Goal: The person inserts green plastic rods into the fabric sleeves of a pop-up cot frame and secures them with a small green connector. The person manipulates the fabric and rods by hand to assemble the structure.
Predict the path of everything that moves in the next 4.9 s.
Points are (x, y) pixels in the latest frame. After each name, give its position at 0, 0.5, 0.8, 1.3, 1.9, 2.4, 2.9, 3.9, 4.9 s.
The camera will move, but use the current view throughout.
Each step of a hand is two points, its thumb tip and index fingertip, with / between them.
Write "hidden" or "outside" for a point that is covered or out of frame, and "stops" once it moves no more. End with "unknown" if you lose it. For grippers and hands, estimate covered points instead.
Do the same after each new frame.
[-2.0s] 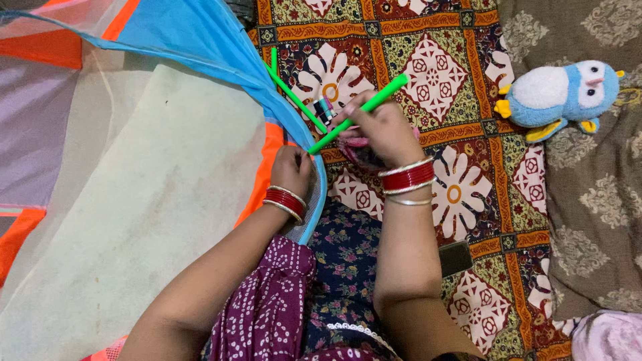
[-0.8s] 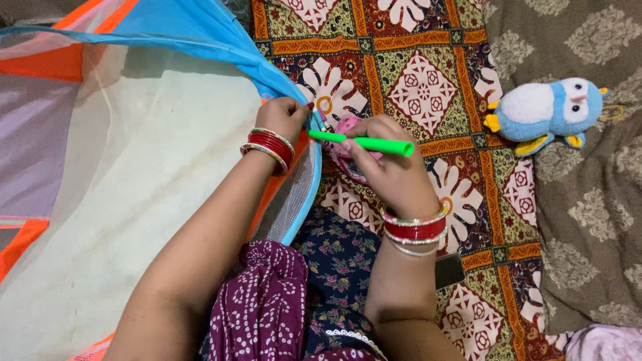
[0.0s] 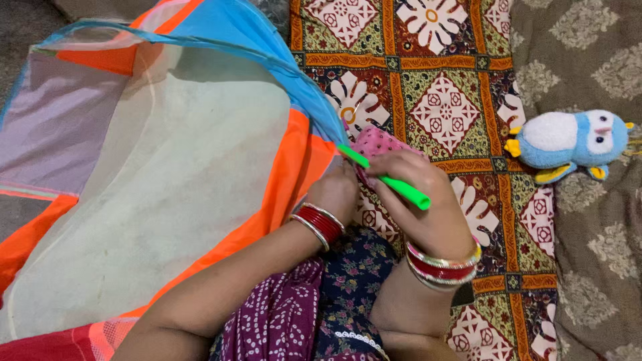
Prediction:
pop-up mesh cot, blue and orange: (166, 175) (170, 178) (169, 175) (161, 169) (164, 159) (169, 165) (165, 172) (111, 202) (118, 207)
green plastic rod: (382, 176) (423, 163) (413, 151) (408, 134) (366, 138) (363, 139) (370, 138) (286, 145) (301, 154)
left hand: (349, 186)/(345, 170) (364, 190)/(361, 156) (361, 197)/(363, 164) (316, 115)/(323, 102) (279, 96)/(283, 82) (283, 141)/(291, 97) (277, 156)/(266, 139) (218, 168)/(217, 151) (274, 190)/(255, 156)
right hand: (380, 185)/(377, 174) (414, 161)/(416, 152) (406, 148)/(408, 146) (429, 130)/(424, 130) (336, 137)/(341, 129) (351, 130)/(359, 128) (349, 142)/(358, 139) (271, 169)/(267, 162) (295, 153)/(300, 150)

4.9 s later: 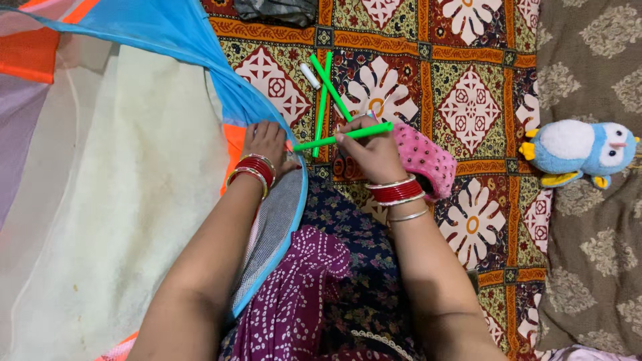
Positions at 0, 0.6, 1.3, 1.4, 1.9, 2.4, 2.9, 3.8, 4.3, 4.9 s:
pop-up mesh cot, blue and orange: (130, 175) (133, 171) (136, 167) (135, 167) (137, 168) (139, 161) (127, 177) (192, 259) outside outside
green plastic rod: (343, 137) (321, 145) (334, 112) (339, 113) (340, 120) (357, 98) (344, 92) (479, 175) (123, 168) outside
left hand: (297, 170)/(279, 131) (296, 172)/(290, 123) (295, 170)/(289, 122) (295, 169)/(289, 121) (300, 166)/(292, 115) (315, 150)/(305, 91) (325, 125)/(300, 125) (361, 219)/(352, 209) (11, 323)/outside outside
right hand: (337, 136)/(341, 133) (315, 152)/(318, 143) (333, 110)/(334, 113) (342, 101)/(340, 108) (353, 109)/(347, 112) (361, 92)/(358, 94) (362, 87)/(358, 85) (450, 184)/(452, 165) (84, 189)/(81, 146) outside

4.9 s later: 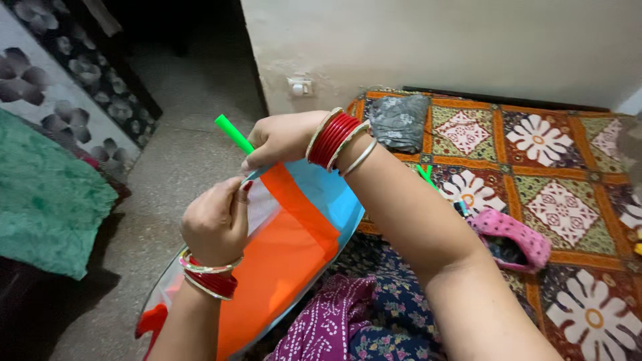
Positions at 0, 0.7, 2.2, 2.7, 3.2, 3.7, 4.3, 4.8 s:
pop-up mesh cot, blue and orange: (256, 256) (264, 257) (293, 222) (301, 203) (309, 200) (306, 202) (301, 206) (300, 204)
green plastic rod: (246, 146) hidden (414, 175) (411, 186) hidden hidden hidden hidden
left hand: (245, 186)/(243, 183) (260, 173)/(256, 169) (232, 250)/(228, 247) (421, 171)/(412, 177) (422, 193)/(415, 185) (426, 208)/(420, 204) (418, 208)/(408, 216) (413, 217)/(417, 219)
right hand: (242, 168)/(262, 159) (263, 155)/(284, 155) (408, 189)/(408, 184) (405, 205)/(401, 198) (422, 206)/(421, 196) (430, 221)/(432, 218) (424, 213)/(426, 213) (431, 213)/(431, 210)

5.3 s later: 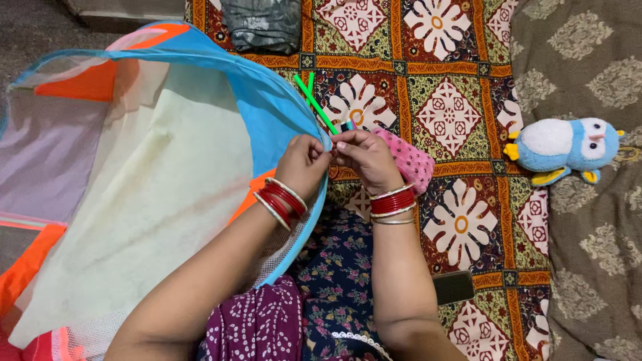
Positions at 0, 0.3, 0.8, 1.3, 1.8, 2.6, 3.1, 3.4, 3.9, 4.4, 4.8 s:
pop-up mesh cot, blue and orange: (155, 191) (157, 185) (138, 165) (134, 156) (143, 149) (138, 178) (176, 216) (184, 232) (184, 220) (187, 199) (179, 181)
left hand: (328, 154)/(318, 153) (320, 157)/(313, 157) (239, 104)/(219, 74) (213, 110)/(202, 72) (297, 164)/(295, 128) (287, 164)/(274, 131) (291, 155)/(298, 127) (284, 161)/(285, 141) (297, 155)/(298, 107) (330, 156)/(349, 130) (331, 152)/(333, 117)
right hand: (341, 144)/(335, 139) (333, 151)/(328, 149) (368, 122)/(367, 119) (378, 104)/(379, 103) (356, 109)/(353, 108) (367, 92)/(372, 95) (354, 141)/(357, 130) (364, 155)/(369, 151) (350, 153)/(353, 140) (368, 153)/(364, 150) (340, 159)/(351, 150)

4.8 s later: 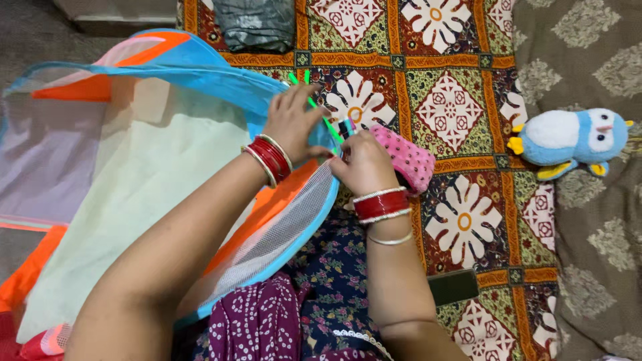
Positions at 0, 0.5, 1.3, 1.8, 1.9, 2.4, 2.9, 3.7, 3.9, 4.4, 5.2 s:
pop-up mesh cot, blue and orange: (166, 191) (177, 193) (201, 220) (123, 228) (135, 220) (195, 169) (218, 146) (217, 159) (216, 159) (226, 145) (218, 150)
left hand: (326, 154)/(326, 117) (214, 174)/(200, 157) (46, 334)/(38, 319) outside (196, 353)/(206, 334) (342, 129)/(351, 84) (354, 118)/(348, 84) (355, 127)/(354, 109) (356, 127)/(355, 110) (366, 106)/(364, 93) (372, 110)/(373, 98)
right hand: (335, 161)/(346, 152) (354, 138)/(363, 137) (359, 126)/(362, 123) (354, 120)/(357, 114) (358, 123)/(361, 116) (358, 120)/(359, 112) (405, 98)/(400, 94) (375, 116)/(383, 114) (375, 109)/(379, 105) (379, 103)/(376, 107) (385, 106)/(387, 110)

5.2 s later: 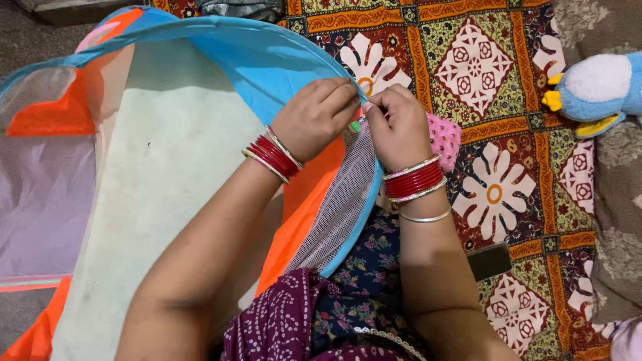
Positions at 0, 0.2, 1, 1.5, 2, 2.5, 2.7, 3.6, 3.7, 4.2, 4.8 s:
left hand: (353, 115)/(353, 102) (353, 116)/(345, 106) (345, 118)/(358, 82) (350, 106)/(353, 86) (344, 104)/(341, 91) (340, 87)/(344, 82) (343, 88)/(348, 80) (348, 98)/(348, 96) (346, 98)/(350, 96) (342, 116)/(348, 98) (341, 119)/(353, 94)
right hand: (369, 106)/(372, 109) (366, 105)/(369, 109) (364, 107)/(364, 109) (368, 108)/(370, 108) (427, 97)/(441, 69) (474, 113)/(483, 110) (403, 125)/(405, 118) (351, 136)/(356, 132) (352, 133)/(356, 128) (351, 134)/(354, 130) (352, 125)/(354, 124)

